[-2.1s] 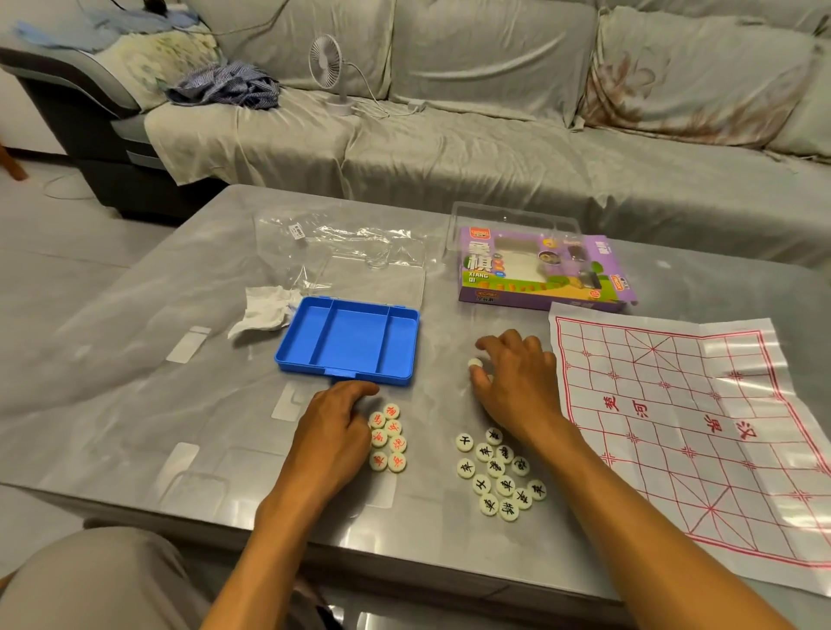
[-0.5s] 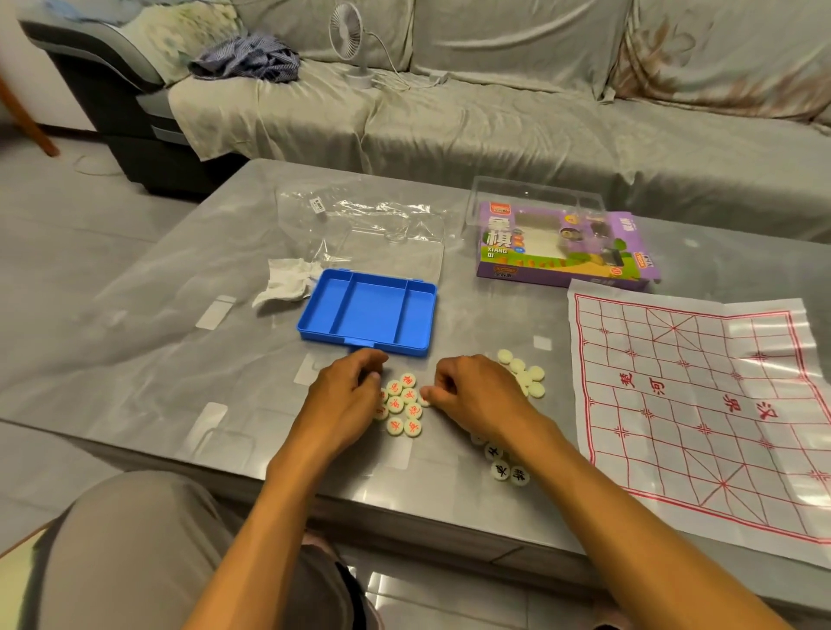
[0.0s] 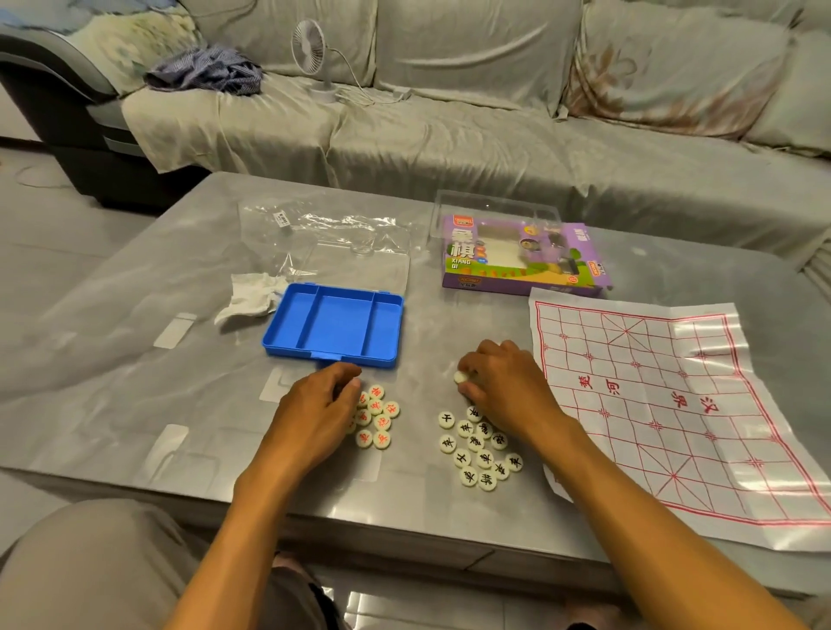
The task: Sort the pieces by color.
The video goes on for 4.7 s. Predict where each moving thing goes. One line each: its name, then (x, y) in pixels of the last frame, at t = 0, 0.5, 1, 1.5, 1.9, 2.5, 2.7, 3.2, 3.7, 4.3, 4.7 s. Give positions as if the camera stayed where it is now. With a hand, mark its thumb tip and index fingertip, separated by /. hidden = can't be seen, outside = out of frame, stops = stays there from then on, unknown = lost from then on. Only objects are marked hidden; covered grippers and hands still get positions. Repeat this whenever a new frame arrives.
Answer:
round black-character chess piece: (461, 377) (442, 386) (418, 405) (453, 405) stops
round red-character chess piece: hidden hidden hidden (470, 363) (469, 358) (437, 383) (400, 394) (382, 398) stops
round red-character chess piece: hidden hidden hidden (473, 382) (473, 382) (473, 382) (473, 382) (473, 382) (467, 373) (401, 391) (397, 401)
right hand: (458, 372)/(459, 361) (445, 376)/(440, 385) (423, 387)/(421, 391) (477, 354)/(469, 343) (468, 352)/(464, 355) (434, 377)/(430, 372) (398, 385)/(397, 379) (481, 371)/(463, 364) (463, 365)/(460, 365) (396, 373)/(394, 369) (392, 381)/(392, 379)

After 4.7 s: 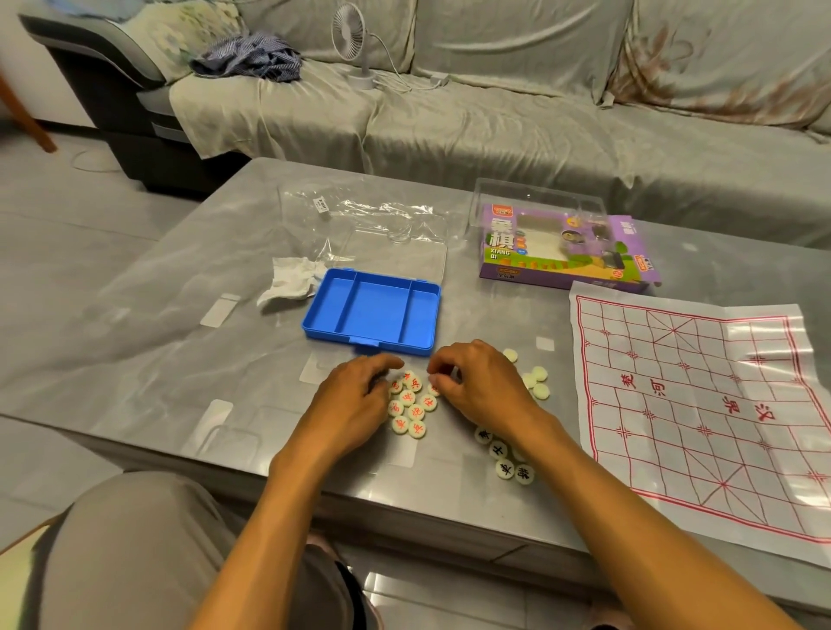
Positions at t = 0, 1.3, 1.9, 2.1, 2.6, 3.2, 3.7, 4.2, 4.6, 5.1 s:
round black-character chess piece: (510, 355) (510, 355) (510, 355) (510, 355) (496, 360) (485, 362) (482, 377) (470, 424) stops
round red-character chess piece: hidden hidden hidden hidden hidden hidden hidden (508, 354) (512, 354) (463, 366)
left hand: (388, 373)/(404, 353) (381, 370)/(396, 347) (387, 381)/(413, 357) (368, 373)/(394, 345) (374, 360)/(391, 342) (367, 355)/(386, 344) (369, 354)/(384, 343) (374, 360)/(386, 347) (364, 361)/(382, 349) (364, 358)/(382, 345)
right hand: (430, 370)/(429, 367) (430, 401)/(428, 376) (417, 442)/(434, 401) (403, 456)/(433, 421) (480, 364)/(482, 360) (491, 355)/(479, 353) (481, 370)/(475, 365) (481, 402)/(469, 405) (510, 358)/(507, 346) (465, 363)/(457, 351)

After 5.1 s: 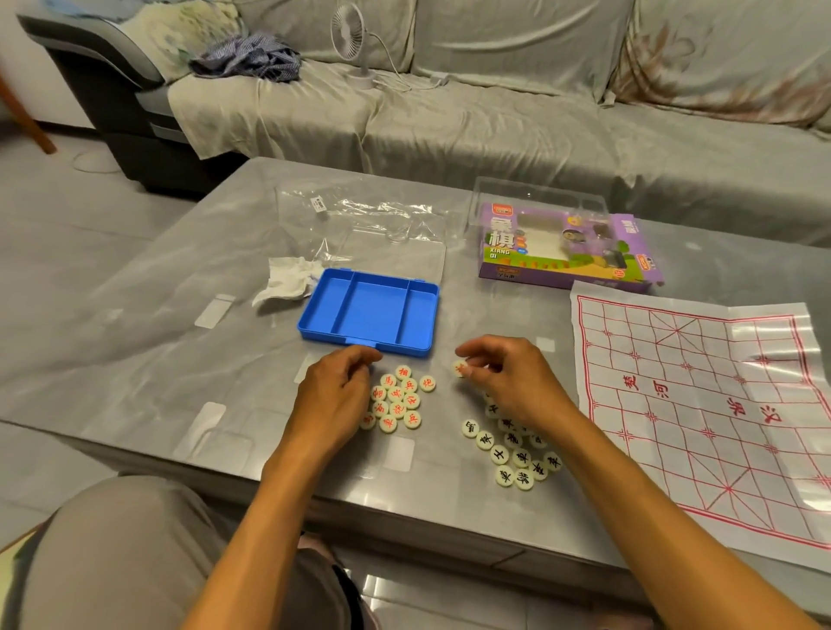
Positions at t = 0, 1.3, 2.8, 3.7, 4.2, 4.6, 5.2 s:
round red-character chess piece: (461, 368) (419, 394) stops
round red-character chess piece: hidden (526, 376) (437, 398) (398, 360) stops
round black-character chess piece: hidden hidden (548, 389) (535, 375) (503, 393) (499, 394) (494, 394)
round red-character chess piece: hidden hidden (547, 375) hidden hidden hidden (529, 364)
right hand: (463, 364)/(455, 351) (524, 376)/(518, 374) (428, 391)/(430, 390) (543, 363)/(531, 360) (503, 375)/(494, 367) (484, 375)/(474, 375) (533, 354)/(525, 359)

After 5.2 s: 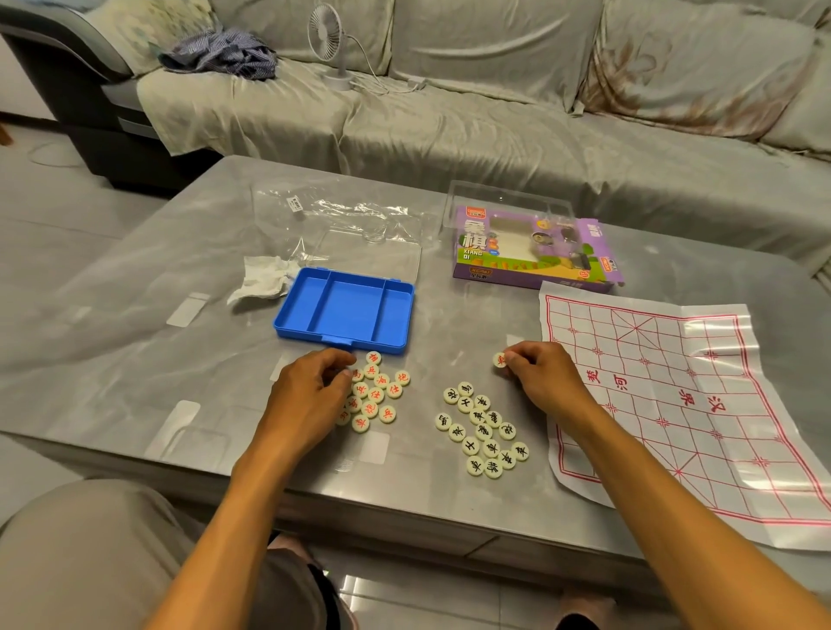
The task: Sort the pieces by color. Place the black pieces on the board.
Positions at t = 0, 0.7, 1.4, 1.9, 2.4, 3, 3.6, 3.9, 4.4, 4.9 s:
white and red chess board sheet: (654, 390) (654, 390) (654, 390) (654, 390) (662, 394) (629, 393) stops
round red-character chess piece: (500, 360) (393, 396) (398, 402) stops
left hand: (346, 365)/(353, 350) (348, 364)/(353, 350) (358, 353)/(355, 328) (480, 445)/(477, 419) (629, 520)/(616, 458) (588, 529)/(570, 487) (441, 421)/(435, 389) (350, 421)/(340, 387) (494, 477)/(481, 442) (481, 474)/(480, 458)
right hand: (503, 351)/(496, 355) (389, 373)/(388, 375) (461, 367)/(454, 366) (525, 457)/(519, 434) (635, 436)/(653, 401) (662, 442)/(678, 401) (504, 413)/(496, 379) (404, 405)/(389, 378) (524, 477)/(516, 455) (482, 487)/(493, 459)

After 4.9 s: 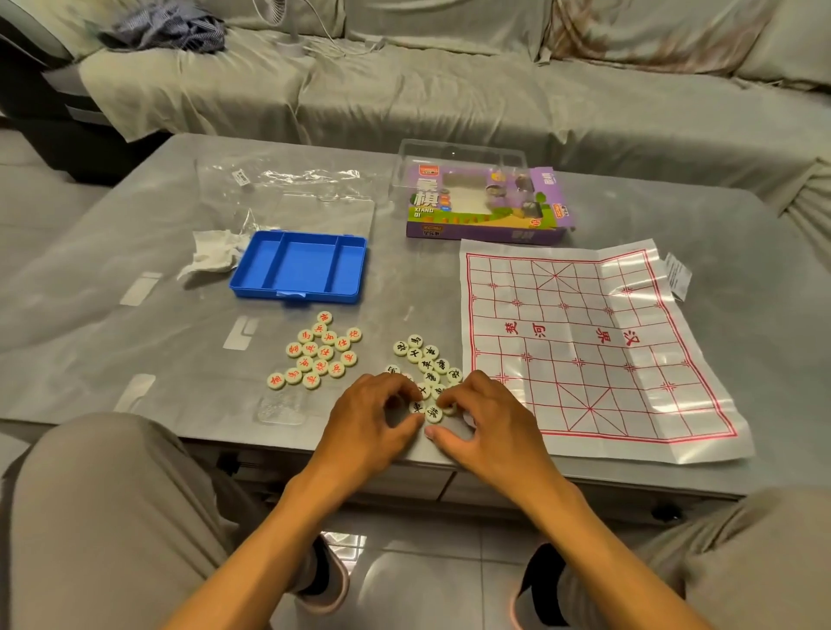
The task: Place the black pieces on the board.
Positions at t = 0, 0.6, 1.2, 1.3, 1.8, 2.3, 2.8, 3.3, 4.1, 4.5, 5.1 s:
round black-character chess piece: (434, 413) (494, 395) (539, 392) stops
round black-character chess piece: (418, 407) (419, 406) (513, 394) stops
small bunch of black-character chess pieces: hidden hidden hidden hidden (438, 375) (558, 347) (561, 354) stops
round black-character chess piece: hidden hidden hidden hidden (409, 376) (451, 353) (500, 369) (500, 369) (500, 369) (500, 369) hidden
small bunch of black-character chess pieces: hidden hidden hidden hidden hidden (458, 404) (459, 402) (502, 364) (565, 378) stops
small bunch of black-character chess pieces: hidden hidden hidden hidden hidden hidden hidden hidden (401, 353) (404, 352) (497, 348)
small bunch of black-character chess pieces: hidden hidden hidden hidden hidden hidden hidden hidden (422, 365) (427, 358) (563, 363)
left hand: (424, 415)/(421, 400) (427, 415)/(423, 402) (489, 386)/(480, 365) (444, 385)/(431, 355) (421, 378)/(422, 364) (467, 356)/(464, 336) (439, 373)/(431, 355) (450, 379)/(444, 367) (412, 358)/(418, 339) (420, 353)/(424, 342) (506, 342)/(503, 323)
right hand: (425, 428)/(438, 402) (484, 403)/(482, 384) (520, 386)/(520, 354) (488, 388)/(483, 353) (436, 376)/(430, 364) (544, 355)/(538, 345) (441, 399)/(444, 377) (498, 357)/(496, 356) (411, 356)/(413, 341) (426, 350)/(423, 343) (554, 355)/(557, 347)

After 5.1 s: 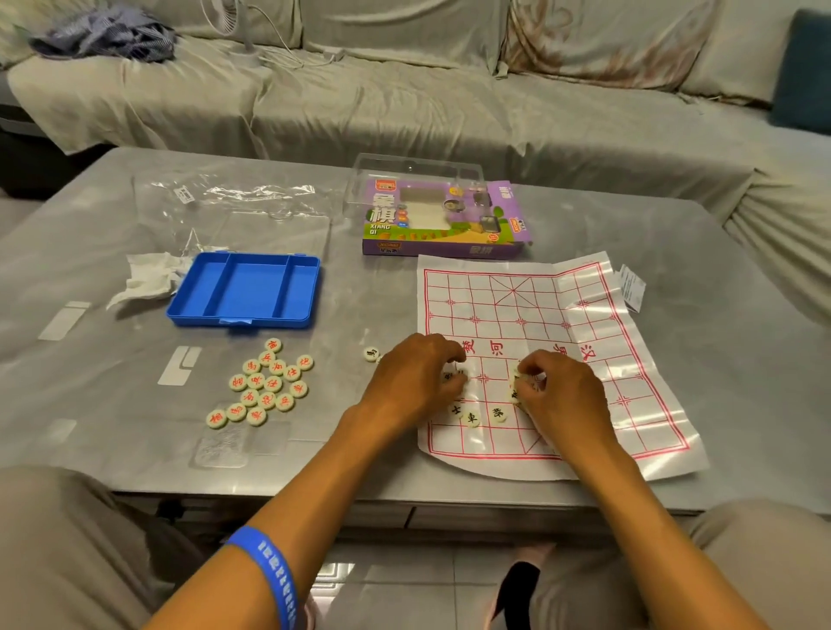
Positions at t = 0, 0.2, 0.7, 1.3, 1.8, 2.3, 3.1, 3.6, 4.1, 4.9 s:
round red-character chess piece: (299, 388) (299, 388) (299, 388) (299, 388) (299, 388) (299, 388) (294, 395) (315, 377) stops
round black-character chess piece: (371, 353) (373, 357) (377, 365) (462, 363) (475, 369) stops
round black-character chess piece: hidden (397, 373) (403, 372) (518, 378) hidden hidden (494, 385) stops
round black-character chess piece: hidden (397, 421) (397, 421) (399, 420) (400, 419) (468, 397) hidden hidden hidden hidden
left hand: (462, 365)/(460, 345) (400, 358)/(404, 332) (398, 371)/(401, 351) (475, 365)/(477, 343) (411, 426)/(412, 408) (480, 398)/(476, 379) (258, 403)/(261, 389) (249, 399)/(251, 379) (245, 400)/(246, 382) (264, 409)/(265, 390)
right hand: (513, 375)/(515, 367) (447, 373)/(450, 359) (395, 368)/(394, 355) (502, 379)/(503, 365) (458, 417)/(455, 412) (491, 410)/(493, 407) (296, 395)/(288, 385) (324, 376)/(316, 360) (290, 407)/(289, 380) (307, 411)/(302, 406)

